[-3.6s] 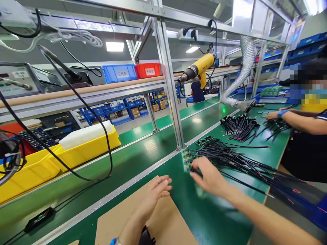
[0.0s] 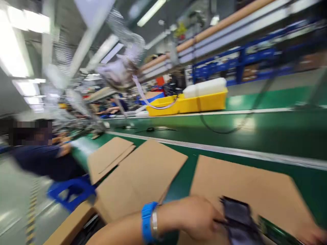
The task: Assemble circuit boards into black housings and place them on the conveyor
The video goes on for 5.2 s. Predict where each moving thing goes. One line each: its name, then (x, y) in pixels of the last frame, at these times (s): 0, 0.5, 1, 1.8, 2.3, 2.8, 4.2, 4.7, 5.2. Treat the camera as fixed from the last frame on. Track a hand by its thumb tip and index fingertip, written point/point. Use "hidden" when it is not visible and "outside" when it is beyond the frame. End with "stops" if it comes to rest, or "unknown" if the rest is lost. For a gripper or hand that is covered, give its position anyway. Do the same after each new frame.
green circuit board with cables: hidden hidden (231, 206) (226, 204) (227, 206) (227, 205) (228, 206) (232, 211) (240, 206)
black plastic housing: (236, 210) (233, 197) (230, 210) (229, 210) (227, 209) (227, 208) (227, 208) (232, 215) (242, 209)
left hand: (227, 234)/(236, 237) (233, 197)/(232, 201) (224, 212)/(232, 197) (222, 209)/(230, 196) (221, 209)/(230, 198) (222, 209)/(228, 198) (210, 195)/(216, 201) (209, 197)/(217, 202) (226, 216)/(244, 216)

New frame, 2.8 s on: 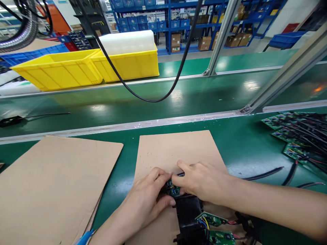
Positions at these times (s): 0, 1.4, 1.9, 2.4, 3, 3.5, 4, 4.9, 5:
green circuit board with cables: (174, 189) (180, 189) (182, 193) (189, 186) (185, 187) (183, 184) (184, 183) (191, 188) (191, 187)
black plastic housing: (175, 193) (179, 192) (183, 196) (191, 190) (185, 187) (183, 185) (184, 185) (192, 190) (192, 189)
left hand: (170, 198)/(175, 181) (157, 191)/(164, 190) (155, 192)/(164, 191) (175, 208)/(190, 193) (174, 203)/(185, 192) (169, 202)/(184, 196) (167, 202)/(184, 182) (170, 204)/(190, 181) (172, 205)/(190, 182)
right hand: (184, 184)/(179, 182) (184, 186)/(177, 187) (166, 189)/(168, 176) (190, 205)/(186, 180) (199, 195)/(194, 177) (195, 185)/(195, 191) (192, 184)/(198, 191) (198, 181)/(193, 183) (198, 181)/(193, 184)

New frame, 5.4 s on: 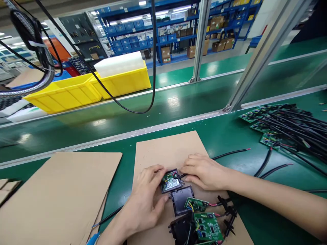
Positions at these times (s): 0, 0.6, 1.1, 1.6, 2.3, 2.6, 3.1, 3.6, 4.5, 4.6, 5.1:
green circuit board with cables: (171, 181) (152, 117) (131, 122) stops
black plastic housing: (171, 182) (152, 118) (131, 123) stops
green circuit board with cables: (197, 204) (197, 204) (184, 188) (171, 191) (178, 197) (178, 197) (178, 197) (177, 198) (175, 199) (175, 199) (181, 197)
black plastic housing: (182, 200) (182, 200) (185, 201) (173, 202) (182, 202) (180, 202) (179, 201) (178, 202) (174, 202) (174, 202) (182, 200)
left hand: (163, 195)/(169, 171) (150, 129)/(149, 116) (188, 208)/(180, 182) (176, 195)/(174, 191) (172, 205)/(174, 185) (167, 203)/(171, 186) (169, 194)/(168, 208) (163, 199)/(171, 203) (165, 201)/(168, 196) (166, 202)/(167, 200) (159, 199)/(169, 199)
right hand: (187, 177)/(184, 175) (187, 118)/(181, 115) (193, 192)/(197, 196) (187, 199)/(175, 191) (184, 190)/(182, 192) (183, 187)/(181, 192) (181, 188)/(179, 192) (180, 187)/(178, 191) (179, 188)/(177, 192) (179, 187)/(176, 191) (168, 198)/(169, 184)

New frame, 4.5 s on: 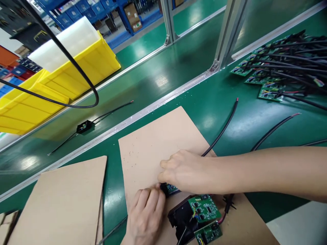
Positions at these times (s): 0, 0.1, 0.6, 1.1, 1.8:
green circuit board with cables: (171, 188) (171, 187) (178, 183) (174, 180) (173, 174)
black plastic housing: (171, 191) (171, 191) (179, 185) (175, 182) (174, 177)
left hand: (158, 197)/(162, 189) (159, 198)/(162, 192) (153, 195)/(163, 191) (157, 201)/(165, 190) (169, 197)/(180, 185)
right hand: (170, 179)/(169, 183) (170, 178)/(169, 183) (162, 191)/(160, 176) (183, 169)/(184, 170) (178, 180)/(183, 185)

